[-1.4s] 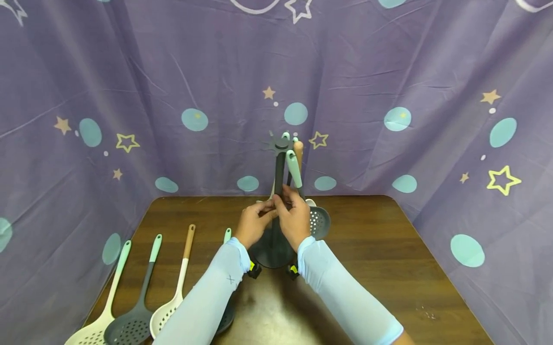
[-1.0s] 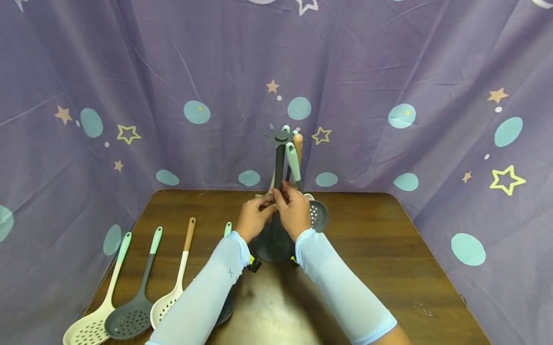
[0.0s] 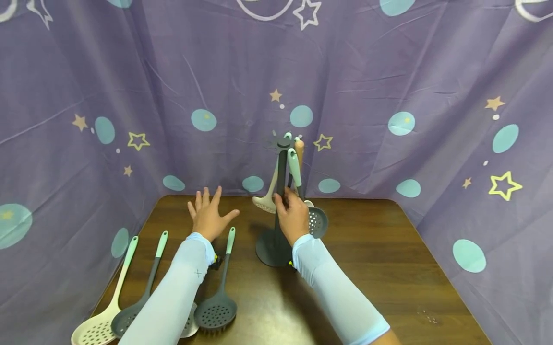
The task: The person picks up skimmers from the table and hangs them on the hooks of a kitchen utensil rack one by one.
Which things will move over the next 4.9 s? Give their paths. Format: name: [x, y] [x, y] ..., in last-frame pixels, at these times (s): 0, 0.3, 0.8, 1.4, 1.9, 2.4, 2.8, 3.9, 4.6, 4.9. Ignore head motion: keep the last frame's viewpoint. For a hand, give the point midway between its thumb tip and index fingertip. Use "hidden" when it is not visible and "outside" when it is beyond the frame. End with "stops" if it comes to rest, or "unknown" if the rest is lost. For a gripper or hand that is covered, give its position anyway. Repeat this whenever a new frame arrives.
gray skimmer with mint handle: [222, 286] [222, 286] [222, 286] [222, 286] [224, 283] [225, 281] [227, 260] [244, 204] [248, 192] [248, 187]
left hand: [233, 200] [222, 205] [221, 212] [225, 225] [236, 250] [239, 244] [240, 220] [249, 177] [253, 168] [253, 165]
right hand: [282, 193] [282, 194] [282, 195] [282, 195] [283, 195] [283, 195] [284, 195] [280, 199] [274, 201] [272, 200]

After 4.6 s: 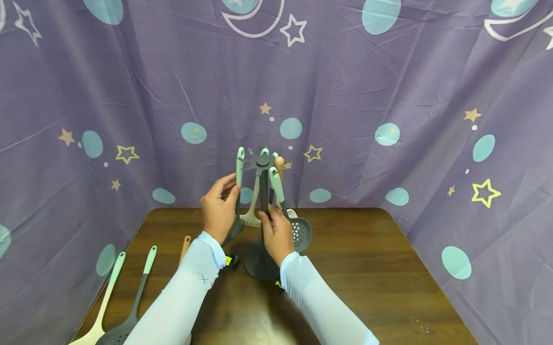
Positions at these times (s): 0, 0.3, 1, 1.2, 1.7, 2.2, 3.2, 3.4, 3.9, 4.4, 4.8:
gray skimmer with mint handle: [238, 202] [238, 198] [243, 203] [249, 206] stops
left hand: [243, 179] [243, 176] [250, 180] [253, 182] [248, 197] [222, 210] [191, 241] [188, 247] [183, 257] [183, 261] [192, 247]

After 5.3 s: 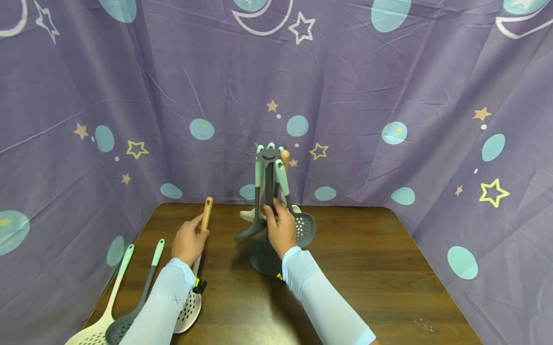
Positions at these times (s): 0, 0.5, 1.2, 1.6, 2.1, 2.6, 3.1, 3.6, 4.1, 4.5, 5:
white skimmer with wooden handle: [196, 265] [209, 243] [230, 205] [234, 203] [240, 204] stops
left hand: [209, 222] [217, 201] [232, 176] [237, 174] [244, 175] [252, 176] [251, 178] [251, 180] [248, 183] [227, 192] [191, 208]

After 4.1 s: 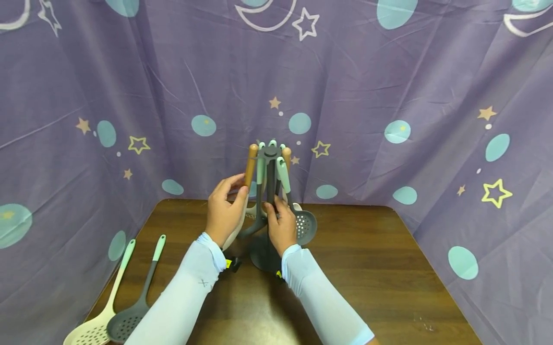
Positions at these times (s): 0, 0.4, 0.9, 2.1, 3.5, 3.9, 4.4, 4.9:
gray skimmer with mint handle: [144, 292] [144, 292] hidden [149, 290] [169, 259] [180, 246] [199, 225] [215, 221]
left hand: [250, 180] [229, 189] [192, 205] [158, 252] [181, 228] [190, 213] [199, 194] [218, 186]

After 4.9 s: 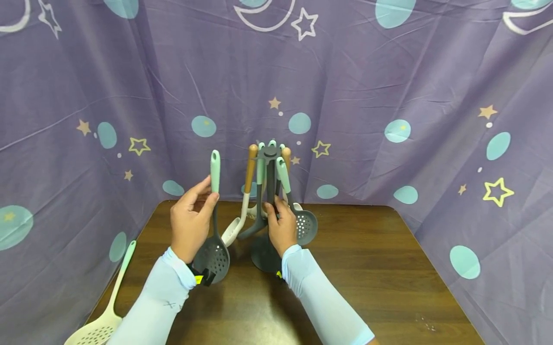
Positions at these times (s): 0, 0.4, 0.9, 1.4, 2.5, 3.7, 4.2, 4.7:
gray skimmer with mint handle: [215, 221] [230, 222] [240, 218] [245, 216] [251, 215] stops
left hand: [218, 186] [237, 186] [248, 184] [255, 184] [258, 185] [214, 207] [208, 219] [198, 225]

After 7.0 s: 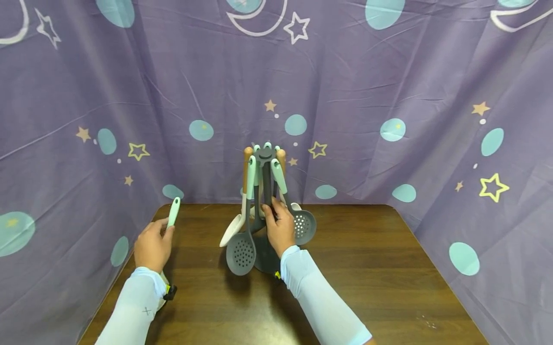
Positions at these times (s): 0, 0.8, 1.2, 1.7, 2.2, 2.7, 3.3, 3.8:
cream skimmer with mint handle: [161, 261] [194, 237] [206, 237] [223, 240] [238, 237] [246, 235] [250, 231] [252, 224]
left hand: [173, 223] [195, 198] [206, 195] [231, 199] [246, 196] [255, 194] [260, 191] [262, 188]

